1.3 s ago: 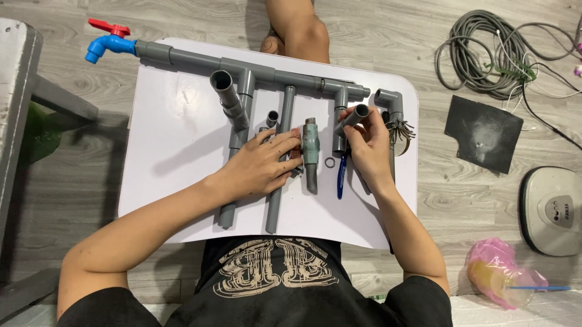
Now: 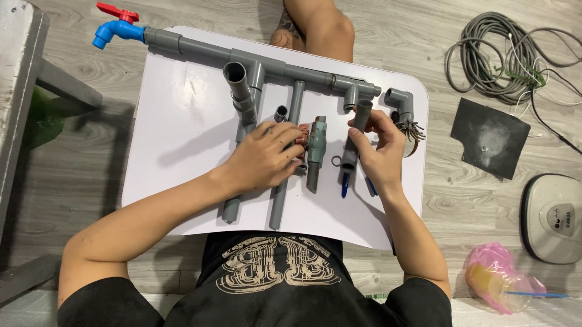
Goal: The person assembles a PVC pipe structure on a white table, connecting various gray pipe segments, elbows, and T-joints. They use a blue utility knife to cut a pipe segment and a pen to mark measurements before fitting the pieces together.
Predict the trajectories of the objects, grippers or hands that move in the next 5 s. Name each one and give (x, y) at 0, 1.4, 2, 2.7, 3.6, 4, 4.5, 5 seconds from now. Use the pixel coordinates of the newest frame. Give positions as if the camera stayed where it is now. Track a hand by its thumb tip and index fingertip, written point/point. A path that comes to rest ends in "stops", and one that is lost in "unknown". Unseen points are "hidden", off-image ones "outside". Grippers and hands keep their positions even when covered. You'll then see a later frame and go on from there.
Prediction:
gray PVC T-joint with pipe stubs: (353, 144) (368, 127) (377, 119) (345, 136) (312, 166) (306, 164) (304, 174) (313, 171)
left hand: (298, 158)/(297, 150) (292, 138)/(292, 131) (269, 153)/(279, 147) (288, 143)/(290, 145) (306, 177)/(306, 156) (303, 164)/(301, 157) (304, 160)/(300, 158) (306, 184)/(308, 162)
right hand: (349, 130)/(353, 112) (352, 135)/(382, 105) (369, 133)/(367, 125) (350, 143)/(340, 121) (310, 183)/(307, 153) (315, 180)/(309, 139) (312, 172)/(307, 161) (316, 174)/(308, 155)

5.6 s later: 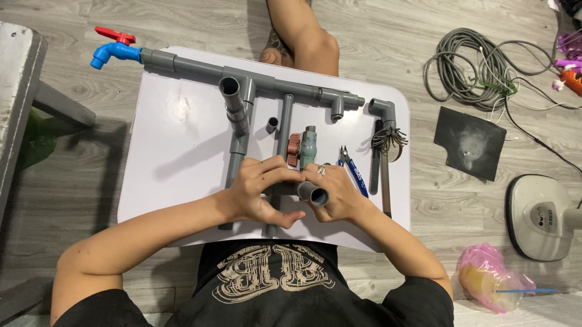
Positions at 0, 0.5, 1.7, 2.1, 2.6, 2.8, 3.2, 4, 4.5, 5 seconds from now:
gray PVC T-joint with pipe stubs: (306, 190) (366, 154) (353, 150) (348, 152) (346, 149) (346, 148) (345, 145) stops
left hand: (307, 212)/(302, 181) (324, 145)/(334, 111) (323, 173)/(326, 167) (315, 171)/(317, 164) (317, 121)/(347, 108) (326, 123)/(344, 111) (325, 121)/(344, 114) (321, 115)/(343, 111) stops
right hand: (310, 196)/(297, 176) (359, 164)/(366, 150) (345, 157)/(355, 151) (339, 159)/(349, 153) (335, 154)/(345, 145) (336, 153)/(345, 143) (338, 152)/(347, 140) stops

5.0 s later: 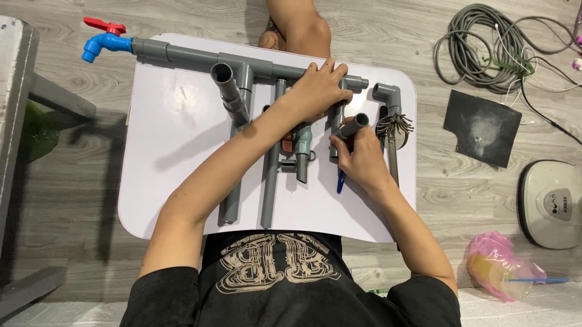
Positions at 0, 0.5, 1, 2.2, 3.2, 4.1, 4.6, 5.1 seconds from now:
short gray PVC pipe piece: hidden hidden hidden hidden (329, 158) (329, 164) (328, 171) (331, 172)
left hand: (317, 101)/(344, 95) (317, 101)/(344, 94) (317, 94)/(356, 79) (290, 117)/(308, 104) (325, 159)/(327, 147) (325, 163)/(332, 155) (329, 176)/(334, 166) (332, 180)/(337, 168)
right hand: (335, 139)/(344, 124) (335, 139)/(344, 124) (336, 137)/(342, 124) (346, 142)/(398, 106) (329, 161)/(337, 164) (318, 164)/(323, 161) (324, 169)/(331, 173) (325, 175)/(329, 177)

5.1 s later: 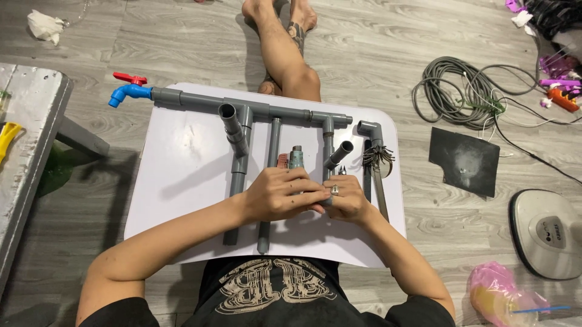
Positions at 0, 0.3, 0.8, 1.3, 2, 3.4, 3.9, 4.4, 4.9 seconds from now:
short gray PVC pipe piece: (324, 201) (326, 197) (326, 190) (325, 188) (324, 191) hidden hidden (292, 153) (282, 147)
left hand: (324, 206)/(327, 195) (325, 204)/(327, 191) (321, 193)/(324, 184) (316, 192)/(323, 189) (314, 191)/(323, 191) (326, 220)/(337, 221) (306, 220)/(324, 215) (293, 153)/(300, 141) (286, 153)/(301, 144)
right hand: (318, 202)/(323, 206) (317, 202)/(320, 205) (320, 195)/(320, 201) (316, 196)/(316, 206) (310, 218)/(308, 206) (328, 246)/(328, 241) (366, 215)/(359, 205) (356, 163)/(358, 184) (363, 149)/(359, 155)

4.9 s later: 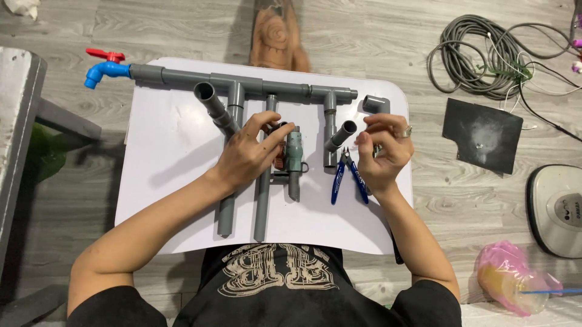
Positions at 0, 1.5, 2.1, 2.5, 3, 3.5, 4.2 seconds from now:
gray PVC T-joint with pipe stubs: (332, 145) (335, 149) (336, 142) (339, 137) stops
left hand: (278, 134)/(293, 124) (332, 177)/(334, 180) (337, 172)/(337, 176) (330, 166)/(335, 168) (330, 172)/(340, 161) (333, 169)/(335, 161) (339, 171)/(337, 157)
right hand: (362, 130)/(357, 136) (341, 149)/(332, 119) (340, 140)/(336, 127) (339, 137)/(336, 124) stops

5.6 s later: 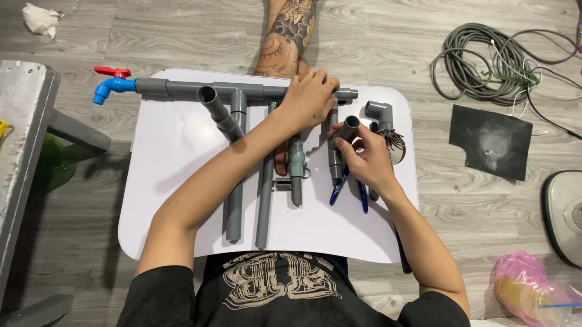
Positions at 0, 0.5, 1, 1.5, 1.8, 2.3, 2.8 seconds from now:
left hand: (329, 97)/(334, 85) (320, 107)/(318, 82) (321, 106)/(323, 84) (315, 90)/(327, 83) (317, 93)/(317, 82) (322, 113)/(333, 83) (322, 104)/(331, 86)
right hand: (336, 141)/(332, 129) (337, 138)/(334, 126) (339, 136)/(336, 123) (340, 136)/(338, 115) (342, 134)/(339, 114) (343, 128)/(341, 112) (349, 131)/(348, 110)

